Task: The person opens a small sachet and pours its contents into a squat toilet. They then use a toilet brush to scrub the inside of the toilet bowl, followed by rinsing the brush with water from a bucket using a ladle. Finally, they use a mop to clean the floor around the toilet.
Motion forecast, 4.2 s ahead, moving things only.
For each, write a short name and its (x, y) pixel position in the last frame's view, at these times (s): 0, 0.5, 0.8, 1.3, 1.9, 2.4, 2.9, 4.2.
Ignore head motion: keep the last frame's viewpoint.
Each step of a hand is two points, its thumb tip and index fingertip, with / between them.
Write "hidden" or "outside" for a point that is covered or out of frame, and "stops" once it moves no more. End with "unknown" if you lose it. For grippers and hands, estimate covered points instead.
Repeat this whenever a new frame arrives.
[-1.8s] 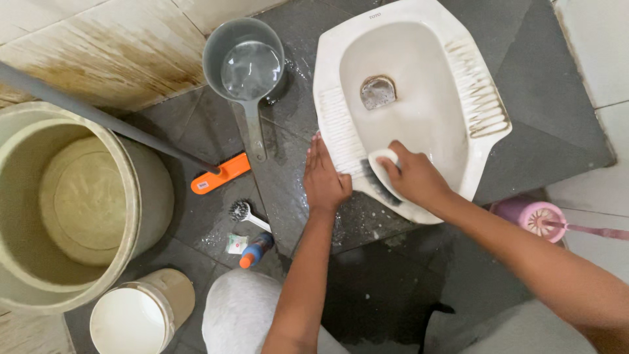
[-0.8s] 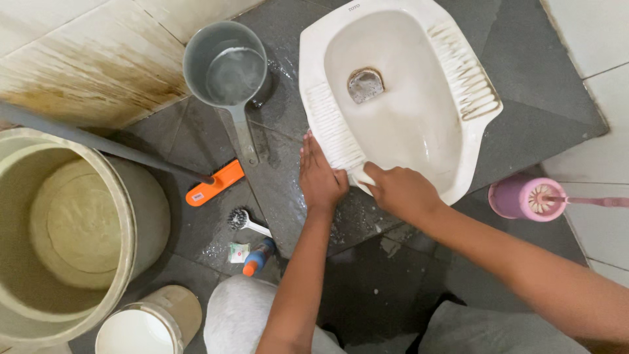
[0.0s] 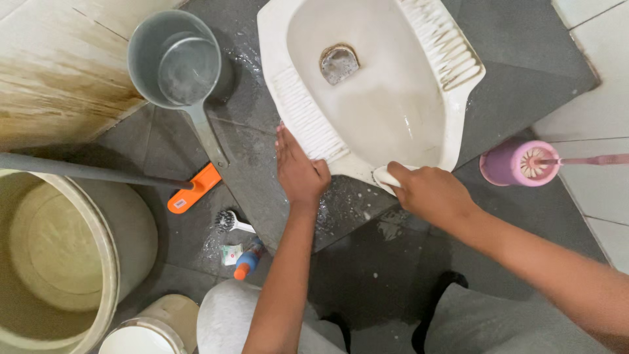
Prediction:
white scrub brush with grey handle: (389, 180) (381, 181) (385, 179) (388, 188) (384, 186) (306, 132) (257, 87) (265, 73)
right hand: (395, 189)/(394, 172) (383, 191)/(383, 178) (389, 191)/(387, 175) (386, 192)/(388, 180) (384, 193)/(385, 179) (297, 130)/(311, 124) (249, 86)/(260, 79) (249, 60)/(262, 52)

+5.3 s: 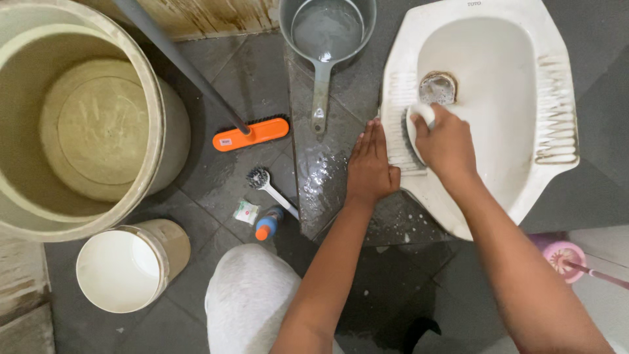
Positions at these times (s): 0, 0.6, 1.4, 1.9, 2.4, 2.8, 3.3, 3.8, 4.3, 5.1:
white scrub brush with grey handle: (419, 133) (410, 152) (418, 116) (417, 155) (417, 102) (416, 85) (408, 142) (404, 144) (412, 99) (412, 125)
right hand: (416, 120)/(422, 119) (406, 139)/(414, 140) (415, 94)/(423, 90) (412, 141)/(419, 143) (416, 87)/(421, 89) (415, 63)/(422, 64) (405, 137)/(413, 132) (402, 141)/(404, 140) (407, 85)/(416, 78) (407, 115)/(415, 106)

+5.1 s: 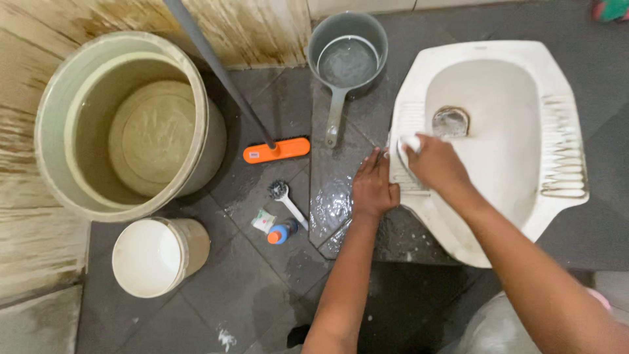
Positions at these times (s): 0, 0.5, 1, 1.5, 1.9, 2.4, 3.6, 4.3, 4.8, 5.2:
white scrub brush with grey handle: (409, 154) (413, 106) (413, 120) (432, 178) (433, 213) (395, 148) (409, 148) (417, 138) (411, 179) (412, 176)
left hand: (391, 181)/(387, 153) (394, 183)/(388, 155) (388, 183)/(383, 154) (384, 183)/(381, 154) (401, 226)/(379, 185) (393, 221)/(374, 177) (405, 220)/(379, 169) (409, 217)/(384, 173) (413, 221)/(388, 175) (410, 215)/(390, 176)
right hand: (404, 145)/(413, 138) (407, 94)/(414, 93) (410, 107)/(415, 106) (431, 161)/(451, 149) (431, 201)/(425, 181) (392, 126)/(398, 116) (410, 124)/(425, 124) (416, 117)/(430, 117) (414, 159)/(426, 160) (414, 160)/(426, 159)

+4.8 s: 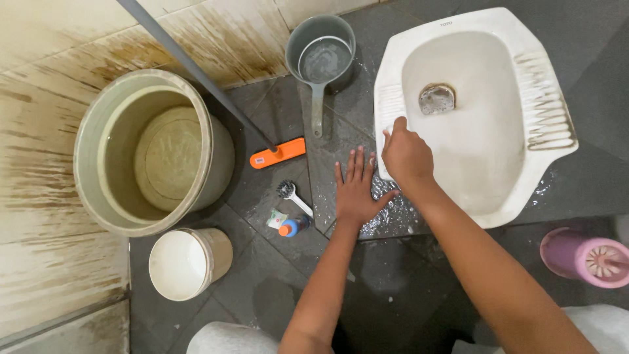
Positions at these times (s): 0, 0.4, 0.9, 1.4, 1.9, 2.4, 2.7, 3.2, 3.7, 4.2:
white scrub brush with grey handle: (387, 152) (388, 150) (378, 122) (377, 128) (394, 153) (389, 144) (394, 142) (398, 119) (388, 121) (401, 151)
right hand: (386, 133)/(399, 132) (386, 134)/(398, 132) (375, 104)/(389, 103) (375, 112)/(388, 113) (394, 139)/(409, 136) (388, 127)/(400, 126) (391, 127)/(403, 127) (395, 96)/(407, 95) (386, 103)/(398, 102) (397, 133)/(410, 128)

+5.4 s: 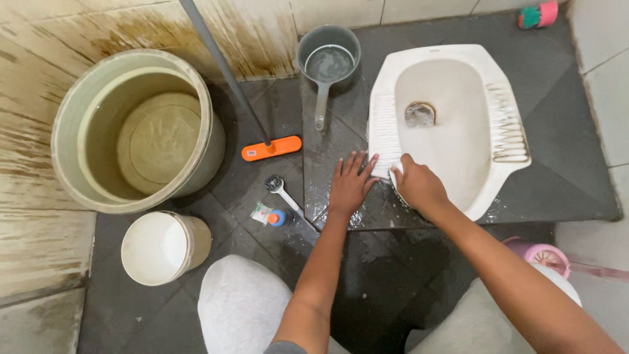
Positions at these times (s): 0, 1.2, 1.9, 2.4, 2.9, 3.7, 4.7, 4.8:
white scrub brush with grey handle: (399, 184) (371, 144) (369, 120) (380, 141) (373, 124) (381, 152) (428, 192) (430, 190)
left hand: (378, 181)/(376, 154) (378, 180)/(368, 159) stops
right hand: (394, 169)/(405, 168) (368, 140)/(378, 137) (368, 112)/(379, 112) (381, 135)/(392, 135) (373, 119)/(385, 120) (382, 145)/(393, 145) (428, 177)/(441, 180) (425, 174)/(437, 174)

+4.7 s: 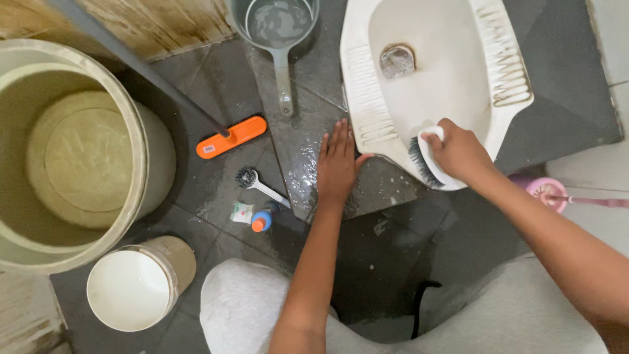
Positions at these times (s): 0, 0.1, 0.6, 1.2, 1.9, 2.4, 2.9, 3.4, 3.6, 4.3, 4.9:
white scrub brush with grey handle: (432, 159) (429, 154) (415, 149) (413, 134) (421, 147) (382, 116) (316, 124) (284, 127) stops
left hand: (372, 155)/(349, 128) (373, 156)/(349, 128) (376, 158)/(361, 121) (377, 159)/(370, 122) (381, 163)/(369, 123) (377, 156)/(343, 121) (331, 182)/(288, 162) (300, 223)/(290, 209) (336, 291)/(333, 273) unknown
right hand: (425, 135)/(440, 134) (420, 130)/(432, 125) (414, 125)/(424, 125) (420, 106)/(430, 104) (426, 126)/(434, 125) (397, 142)/(394, 122) (317, 127)/(314, 109) (433, 198)/(423, 188) (615, 253)/(585, 239) unknown

